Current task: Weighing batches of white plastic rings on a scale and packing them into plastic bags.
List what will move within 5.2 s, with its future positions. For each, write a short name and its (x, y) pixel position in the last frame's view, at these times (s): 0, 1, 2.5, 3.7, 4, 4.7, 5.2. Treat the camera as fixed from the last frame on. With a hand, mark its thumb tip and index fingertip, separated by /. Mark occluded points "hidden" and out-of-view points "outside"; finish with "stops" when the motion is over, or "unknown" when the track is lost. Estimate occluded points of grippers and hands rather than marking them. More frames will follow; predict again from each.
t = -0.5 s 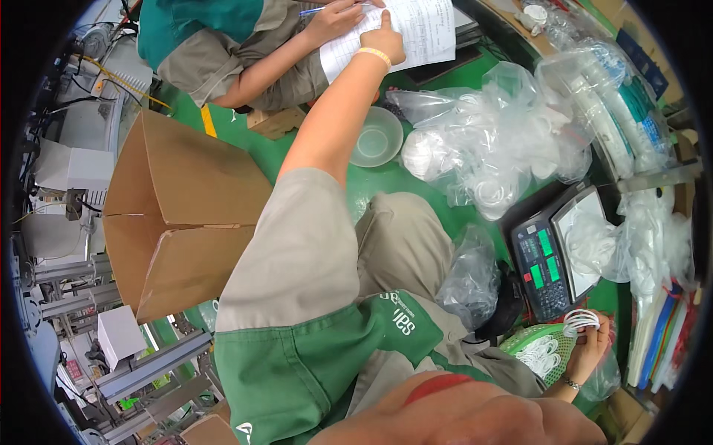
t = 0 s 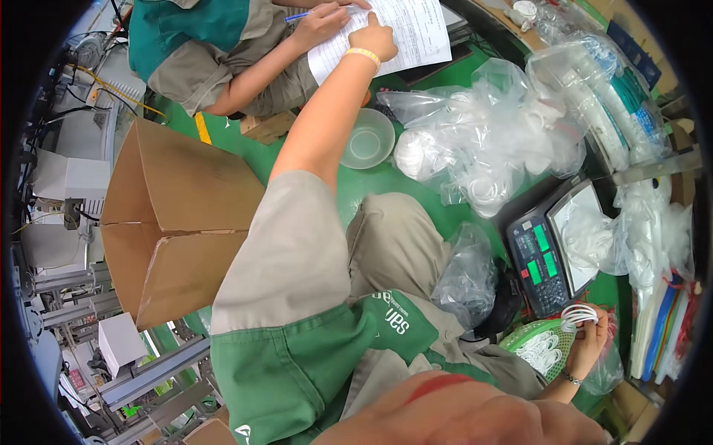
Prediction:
stack of white plastic rings: (578, 317) (579, 319) (564, 324) (550, 321) (551, 326) (542, 331) (545, 333)
left hand: (390, 47)/(387, 34) (395, 56)/(390, 41) (555, 291)/(569, 256) (545, 310)/(539, 311) (546, 321)/(545, 323) (521, 344)/(526, 343) (531, 343)/(532, 343)
right hand: (588, 317)/(588, 312) (589, 319)/(590, 314) (575, 327)/(573, 323) (555, 334)/(551, 330) (556, 330)/(551, 327) (543, 333)/(544, 328) (547, 337)/(549, 331)

